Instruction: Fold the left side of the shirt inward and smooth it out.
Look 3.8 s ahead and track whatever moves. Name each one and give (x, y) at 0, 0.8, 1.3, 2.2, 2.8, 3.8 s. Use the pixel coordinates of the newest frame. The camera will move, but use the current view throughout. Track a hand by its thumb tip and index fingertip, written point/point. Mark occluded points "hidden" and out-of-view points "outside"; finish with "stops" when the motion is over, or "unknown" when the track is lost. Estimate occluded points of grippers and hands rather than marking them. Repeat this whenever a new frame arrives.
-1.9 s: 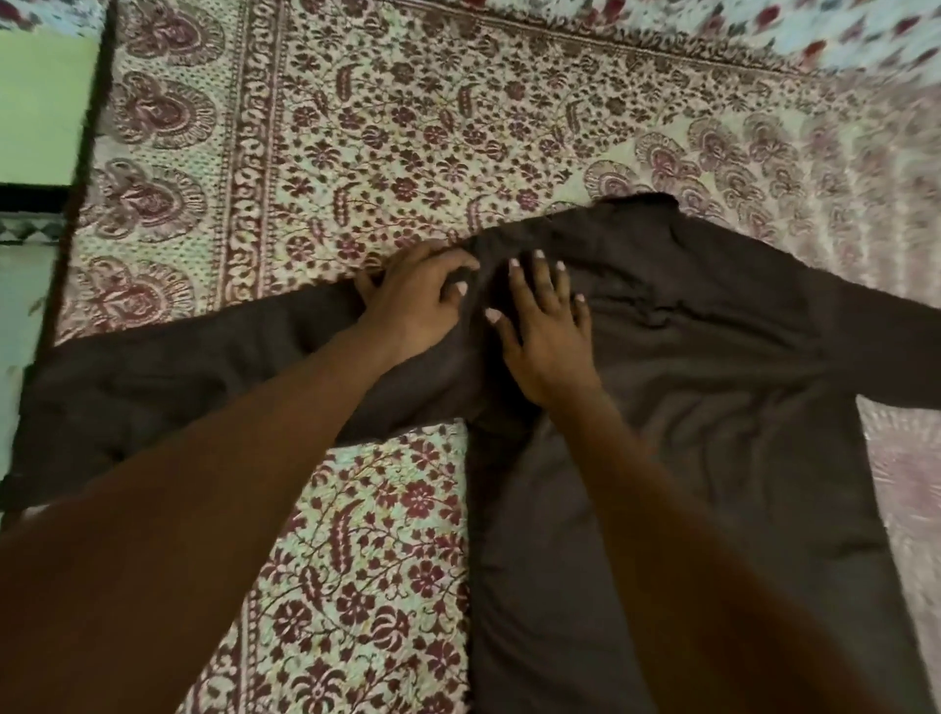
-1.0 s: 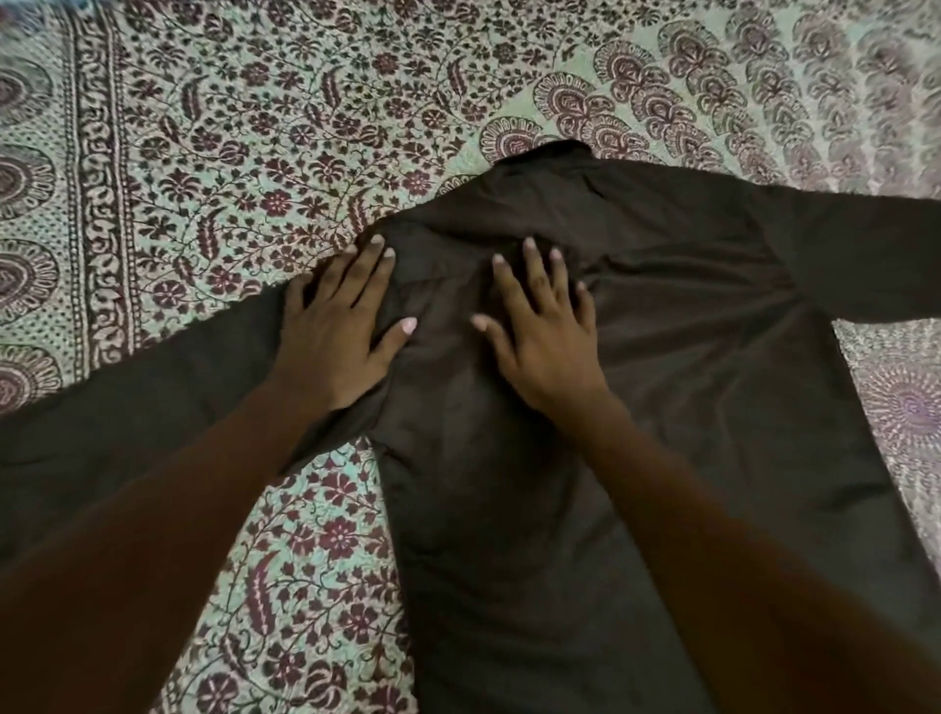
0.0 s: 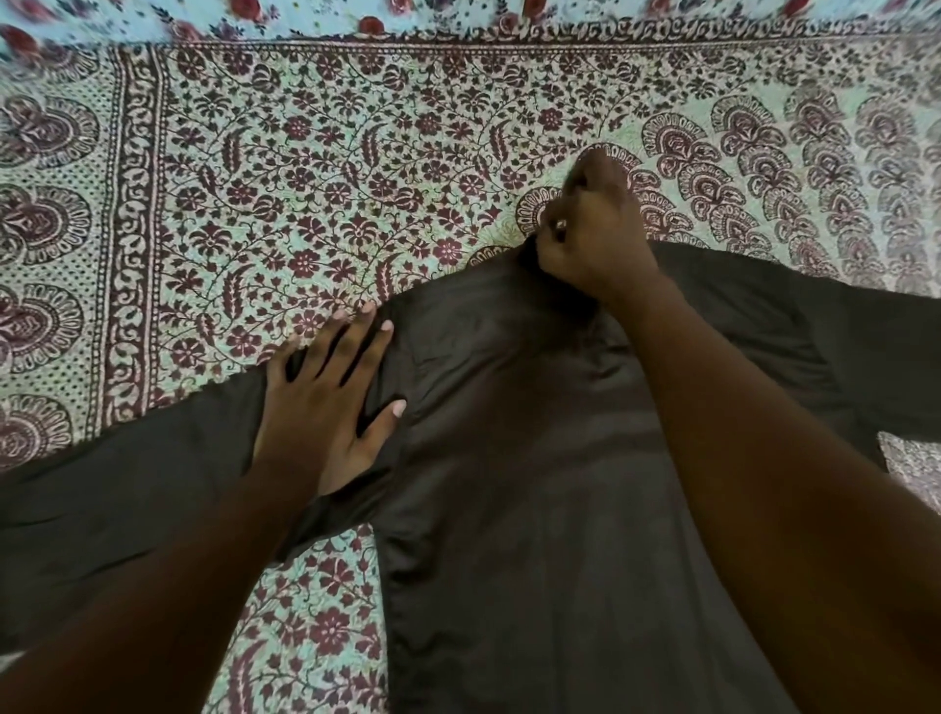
dark brown long-sleeved shirt: (632, 552) (642, 557) (661, 595) stops
left hand: (394, 396)/(375, 325) (394, 396)/(374, 324) (395, 396)/(376, 326) (398, 400)/(376, 330) (248, 556)/(212, 477) outside/(462, 652)
right hand: (551, 227)/(556, 232) (524, 238)/(526, 230) (515, 245)/(531, 218) (475, 486)/(500, 402) (383, 706)/(393, 594) (523, 704)/(554, 627)

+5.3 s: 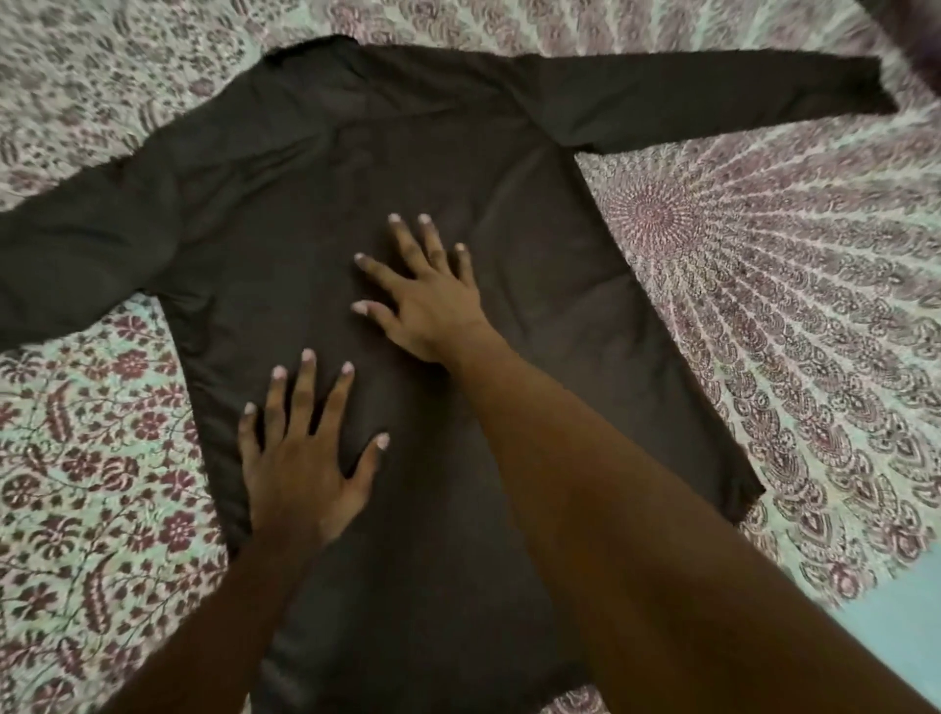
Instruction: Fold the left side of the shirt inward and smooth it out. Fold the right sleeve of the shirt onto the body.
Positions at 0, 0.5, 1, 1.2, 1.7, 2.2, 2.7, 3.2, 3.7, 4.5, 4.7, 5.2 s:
dark brown long-sleeved shirt: (426, 317) (426, 317) (426, 317) (426, 317) (426, 317) (426, 317) (313, 307) (215, 297) (254, 294) (428, 331) (434, 329) (438, 303)
left hand: (378, 436)/(340, 370) (415, 590)/(390, 497) (344, 710)/(309, 624) outside (9, 512)/outside outside outside outside outside (256, 194)/(221, 139) (335, 178)/(308, 137) (417, 164)/(402, 128)
right hand: (364, 305)/(367, 257) (631, 488)/(651, 429) (492, 617)/(502, 539) (427, 694)/(427, 608) (78, 464)/(122, 390) outside outside outside outside (477, 77)/(514, 62) (545, 77)/(576, 66) (624, 64)/(628, 45)

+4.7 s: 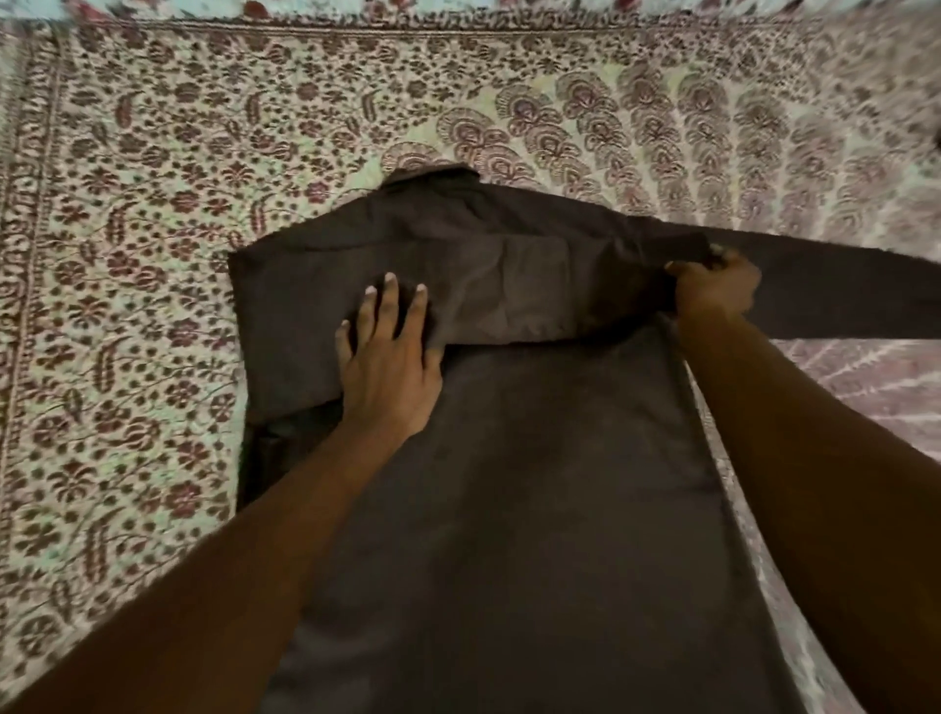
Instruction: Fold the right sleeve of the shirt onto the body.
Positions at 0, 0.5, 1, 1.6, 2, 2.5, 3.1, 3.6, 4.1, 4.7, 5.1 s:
dark brown long-sleeved shirt: (493, 478) (503, 451) (537, 476) (537, 476) (537, 476) (537, 476) (543, 468) (537, 465) (532, 471) stops
left hand: (435, 335)/(416, 284) (517, 323)/(508, 279) (548, 338)/(538, 279) (426, 546)/(393, 482) (438, 700)/(427, 615) outside outside outside outside outside outside
right hand: (666, 260)/(699, 251) (747, 256)/(753, 234) (605, 305)/(610, 285) (467, 417)/(459, 372) (375, 514)/(365, 449) outside/(405, 696) outside outside outside outside/(346, 662) (412, 649)/(360, 567)

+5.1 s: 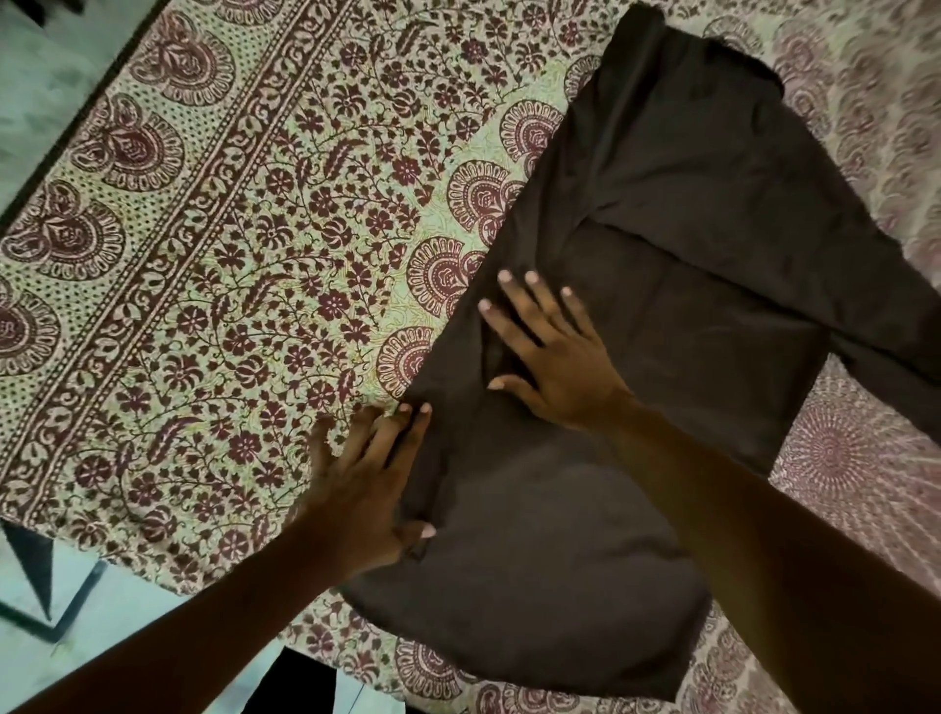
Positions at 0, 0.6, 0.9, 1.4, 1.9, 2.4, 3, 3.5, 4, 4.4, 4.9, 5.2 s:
left hand: (425, 546)/(412, 415) (410, 584)/(419, 433) (413, 574)/(426, 434) (419, 539)/(441, 453) (451, 474)/(464, 392) (508, 320)/(509, 245) (508, 321)/(513, 242) (507, 322)/(511, 243) (506, 322)/(509, 241) (506, 320)/(511, 238) (486, 374)/(492, 300) (405, 546)/(414, 474)
right hand: (488, 376)/(493, 301) (476, 457)/(465, 392) (480, 416)/(467, 355) (465, 366)/(468, 302) (483, 304)/(492, 243) (538, 182)/(563, 134) (589, 60)/(609, 40) (619, 33)/(643, 21) (562, 160)/(592, 100) (551, 171)/(575, 121) (517, 265)/(530, 212) (471, 407)/(480, 342)

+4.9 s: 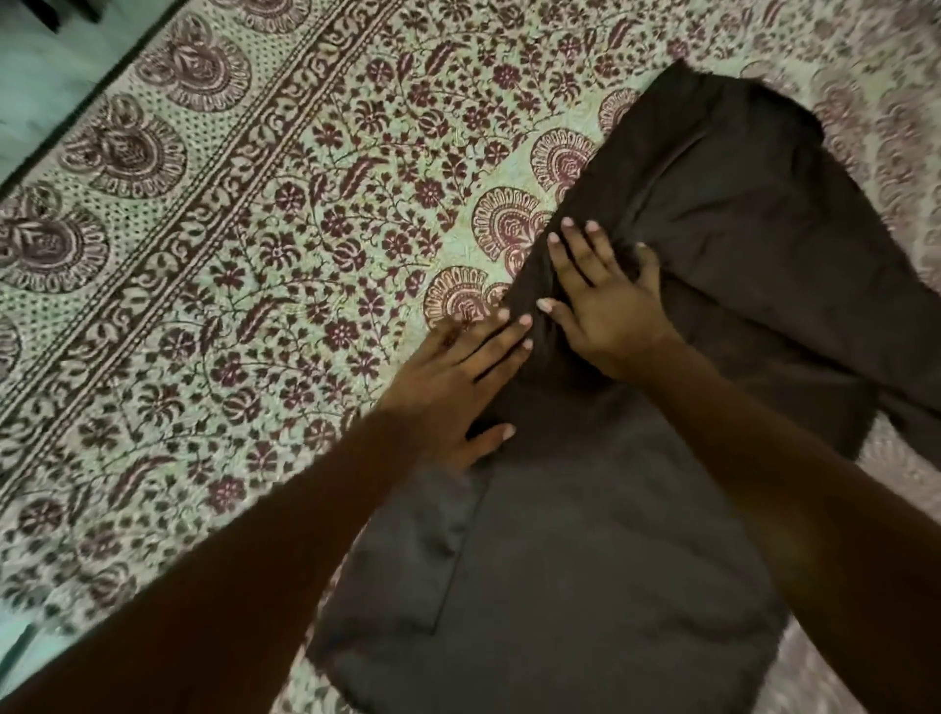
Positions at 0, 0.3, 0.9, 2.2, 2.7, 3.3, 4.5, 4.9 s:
left hand: (508, 421)/(517, 337) (405, 621)/(421, 533) (383, 650)/(404, 570) (429, 577)/(418, 481) (500, 473)/(492, 391) stops
right hand: (546, 300)/(559, 244) (488, 457)/(500, 383) (461, 451)/(490, 366) (479, 479)/(474, 414) (541, 378)/(563, 315) (579, 282)/(630, 219) (600, 237)/(620, 189) (596, 264)/(605, 210)

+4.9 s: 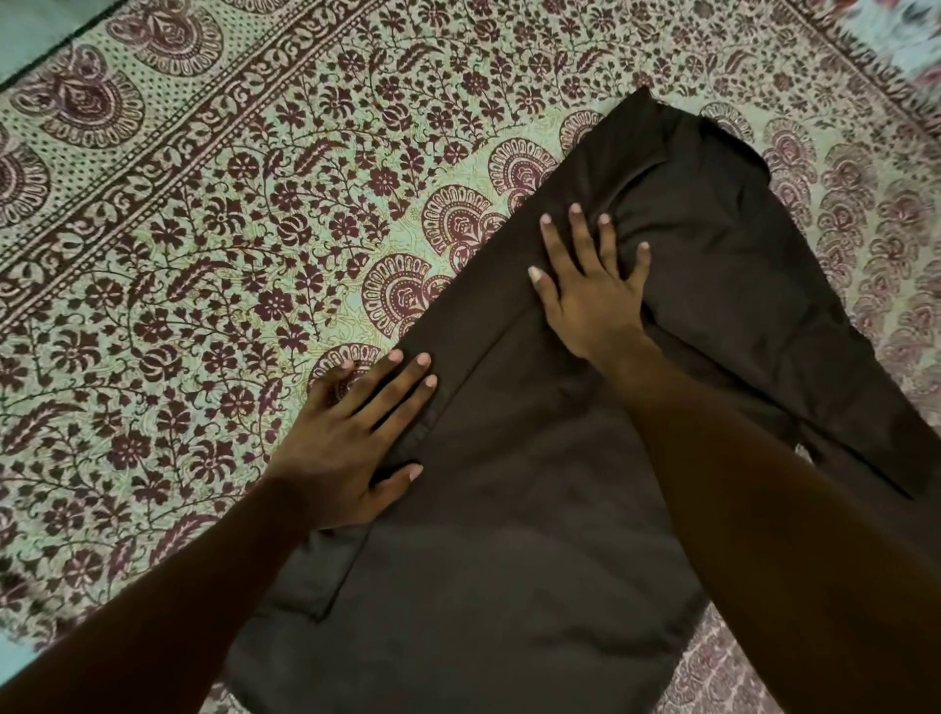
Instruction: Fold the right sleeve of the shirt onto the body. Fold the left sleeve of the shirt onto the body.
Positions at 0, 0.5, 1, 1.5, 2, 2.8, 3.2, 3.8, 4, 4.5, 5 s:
dark brown long-sleeved shirt: (573, 434) (573, 434) (573, 434) (573, 434) (534, 406) (592, 412) (625, 456) (604, 467) (592, 459) (584, 450) (584, 448)
left hand: (414, 458)/(421, 372) (449, 402)/(442, 357) (494, 331)/(508, 271) (500, 331)/(508, 278) (715, 395)/(739, 341) (711, 405)/(728, 354) (752, 296)/(742, 336) (411, 480)/(461, 436) (375, 472)/(416, 420) (340, 558)/(384, 475) (321, 602)/(367, 473)
right hand: (538, 269)/(553, 219) (562, 289)/(576, 234) (566, 179)/(582, 143) (696, 277)/(736, 242) (878, 475)/(905, 489) (915, 426)/outside (844, 464)/(931, 474) (444, 583)/(439, 557) (405, 599)/(399, 577) (341, 660)/(341, 646) (368, 570)/(377, 505)

